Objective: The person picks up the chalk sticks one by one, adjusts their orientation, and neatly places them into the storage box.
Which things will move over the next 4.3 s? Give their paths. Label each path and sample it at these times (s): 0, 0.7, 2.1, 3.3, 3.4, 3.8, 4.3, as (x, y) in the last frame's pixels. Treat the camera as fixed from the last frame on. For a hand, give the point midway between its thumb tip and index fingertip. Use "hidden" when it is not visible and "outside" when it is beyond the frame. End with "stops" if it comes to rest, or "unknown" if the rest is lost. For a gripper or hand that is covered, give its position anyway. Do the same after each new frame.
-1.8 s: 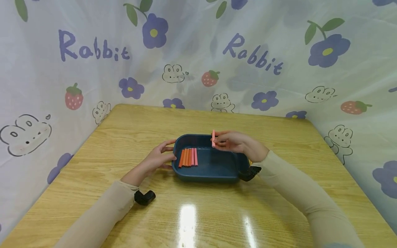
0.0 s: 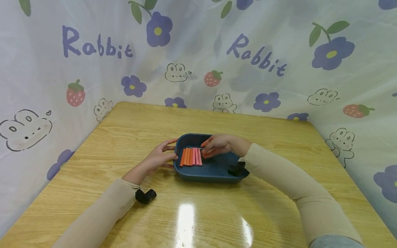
yellow-orange chalk stick: hidden (253, 163) (253, 163) (255, 162) (255, 161) (254, 158) (256, 149)
right hand: (196, 150) (206, 145) (250, 151) (248, 159) (249, 159) (249, 156) (251, 146)

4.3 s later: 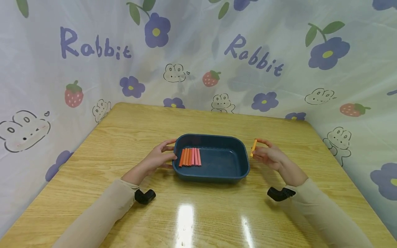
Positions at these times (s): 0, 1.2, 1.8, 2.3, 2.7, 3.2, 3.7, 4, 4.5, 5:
yellow-orange chalk stick: (254, 148) (230, 138) (217, 135) (210, 139) (206, 148) (204, 153) (201, 156) stops
right hand: (249, 145) (226, 135) (212, 134) (203, 140) (199, 149) (197, 156) (196, 154) (197, 151) (198, 143) (206, 144)

